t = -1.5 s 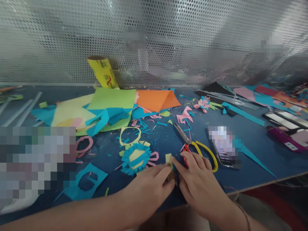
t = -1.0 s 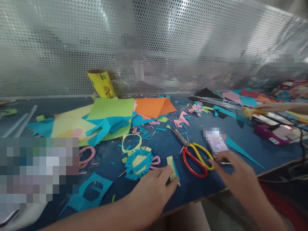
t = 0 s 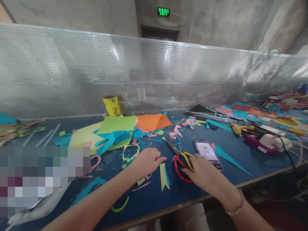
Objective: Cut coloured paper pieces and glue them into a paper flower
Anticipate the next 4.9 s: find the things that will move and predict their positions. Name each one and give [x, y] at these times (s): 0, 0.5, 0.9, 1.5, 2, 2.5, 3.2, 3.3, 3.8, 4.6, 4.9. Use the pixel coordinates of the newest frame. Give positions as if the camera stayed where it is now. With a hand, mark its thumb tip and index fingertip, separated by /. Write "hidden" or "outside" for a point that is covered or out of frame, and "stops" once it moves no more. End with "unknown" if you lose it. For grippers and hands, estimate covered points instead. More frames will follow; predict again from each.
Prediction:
red and yellow handled scissors: [181, 160] [181, 159] [187, 155] [186, 158] [177, 167] [172, 170] [173, 171] [174, 172] [173, 172] [175, 172] [172, 174]
notched yellow paper ribbon with blue edge: [165, 176] [165, 176] [163, 175] [167, 175] [150, 146] [145, 142] [145, 143] [145, 144] stops
left hand: [166, 159]/[158, 165] [168, 181]/[161, 173] [167, 168]/[163, 159] [169, 172]/[171, 171] [154, 144]/[152, 143] [151, 145]/[151, 142] [152, 145]/[152, 142] [151, 145]/[152, 143] [149, 143]/[150, 145] [150, 144]/[151, 149] [149, 144]/[151, 148]
right hand: [188, 164]/[192, 164] [188, 163]/[187, 160] [185, 166]/[182, 157] [185, 168]/[181, 157] [175, 174]/[174, 161] [167, 181]/[171, 161] [171, 176]/[170, 164] [171, 176]/[169, 166] [168, 174]/[166, 172] [172, 175]/[170, 164] [168, 179]/[167, 164]

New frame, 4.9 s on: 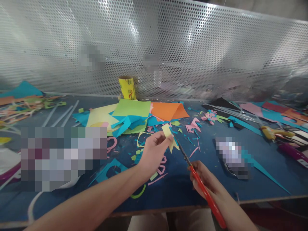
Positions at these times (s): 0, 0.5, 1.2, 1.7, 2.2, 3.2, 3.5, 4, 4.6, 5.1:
red and yellow handled scissors: [194, 173] [194, 172] [192, 172] [193, 173] [198, 158] stops
notched yellow paper ribbon with blue edge: [170, 137] [172, 140] [173, 141] [176, 144] [172, 141] [182, 159] [180, 159] [182, 160] [183, 163] [188, 175]
left hand: [172, 136]/[172, 140] [175, 139]/[174, 144] [176, 140]/[178, 141] [179, 143]/[179, 147] [174, 137]/[174, 145] [187, 159]/[180, 159] [186, 158]/[182, 160] [194, 164]/[188, 164] [192, 163]/[189, 166] [190, 177]/[190, 178]
right hand: [193, 180]/[187, 161] [191, 177]/[185, 169] [191, 178]/[187, 176] [195, 180]/[188, 177] [195, 162]/[195, 160] [190, 157]/[187, 158] [188, 155]/[185, 155] [189, 156]/[191, 158] [208, 161]/[205, 164] [219, 154]/[216, 152]

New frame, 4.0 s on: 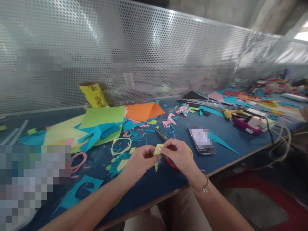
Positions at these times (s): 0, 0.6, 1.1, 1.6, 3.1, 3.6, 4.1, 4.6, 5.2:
notched yellow paper ribbon with blue edge: [158, 155] [159, 157] [165, 167] [159, 175] stops
left hand: [164, 156]/[161, 157] [164, 155]/[163, 159] [164, 169]/[167, 169] [155, 155]/[152, 160] [136, 134]/[137, 139] [116, 128]/[114, 130] [134, 142]/[136, 143] [134, 138]/[135, 139] [139, 137]/[141, 137]
right hand: [160, 149]/[163, 151] [179, 150]/[178, 153] [188, 141]/[186, 140] [164, 122]/[166, 128] [150, 132]/[155, 134] [161, 139]/[164, 135] [165, 136]/[165, 133] [158, 132]/[159, 133] [145, 137]/[146, 136]

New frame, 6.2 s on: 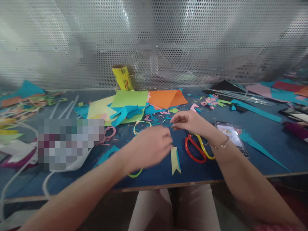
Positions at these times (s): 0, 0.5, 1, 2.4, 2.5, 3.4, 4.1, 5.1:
red and yellow handled scissors: [194, 141] [194, 141] [194, 141] [194, 141] [194, 141] [196, 138] [208, 109] [202, 129]
thin blue paper strip: [170, 123] [177, 158] [174, 160] [173, 159] [173, 159] [172, 150] [172, 150] hidden
left hand: [173, 149]/[172, 148] [175, 192]/[179, 180] [175, 189]/[180, 180] [175, 181]/[176, 167] [175, 181]/[176, 167] [176, 174]/[175, 159] [173, 165]/[175, 155] [175, 169]/[176, 156]
right hand: [174, 127]/[171, 125] [178, 153]/[173, 159] [173, 154]/[172, 155] [175, 153]/[174, 153] [174, 153]/[174, 153] [197, 136]/[198, 131] [209, 108]/[212, 110] [201, 123]/[204, 125]

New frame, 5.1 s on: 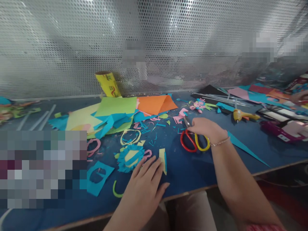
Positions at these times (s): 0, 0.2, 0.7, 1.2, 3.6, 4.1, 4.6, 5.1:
notched yellow paper ribbon with blue edge: [163, 161] [163, 161] [163, 161] [163, 161] [163, 161] [167, 164] [179, 166] [177, 163]
yellow hot glue gun: [242, 116] [242, 116] [242, 116] [242, 116] hidden hidden hidden [191, 152]
left hand: [167, 181]/[167, 166] [166, 183]/[167, 166] [167, 185]/[167, 166] [167, 185]/[167, 166] [153, 192]/[158, 196] [156, 195]/[170, 187] [167, 188]/[177, 182] [178, 193]/[182, 184]
right hand: [190, 128]/[193, 130] [183, 121]/[183, 121] [187, 123]/[185, 122] [183, 121]/[185, 122] unknown

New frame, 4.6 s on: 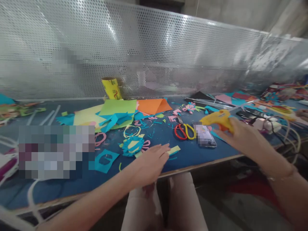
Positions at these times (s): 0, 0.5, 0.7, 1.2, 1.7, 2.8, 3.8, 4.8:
yellow hot glue gun: hidden [182, 139] [181, 143] [181, 142] [182, 142] [187, 141] [193, 140] [188, 138]
left hand: [163, 164]/[171, 162] [172, 171]/[175, 166] stops

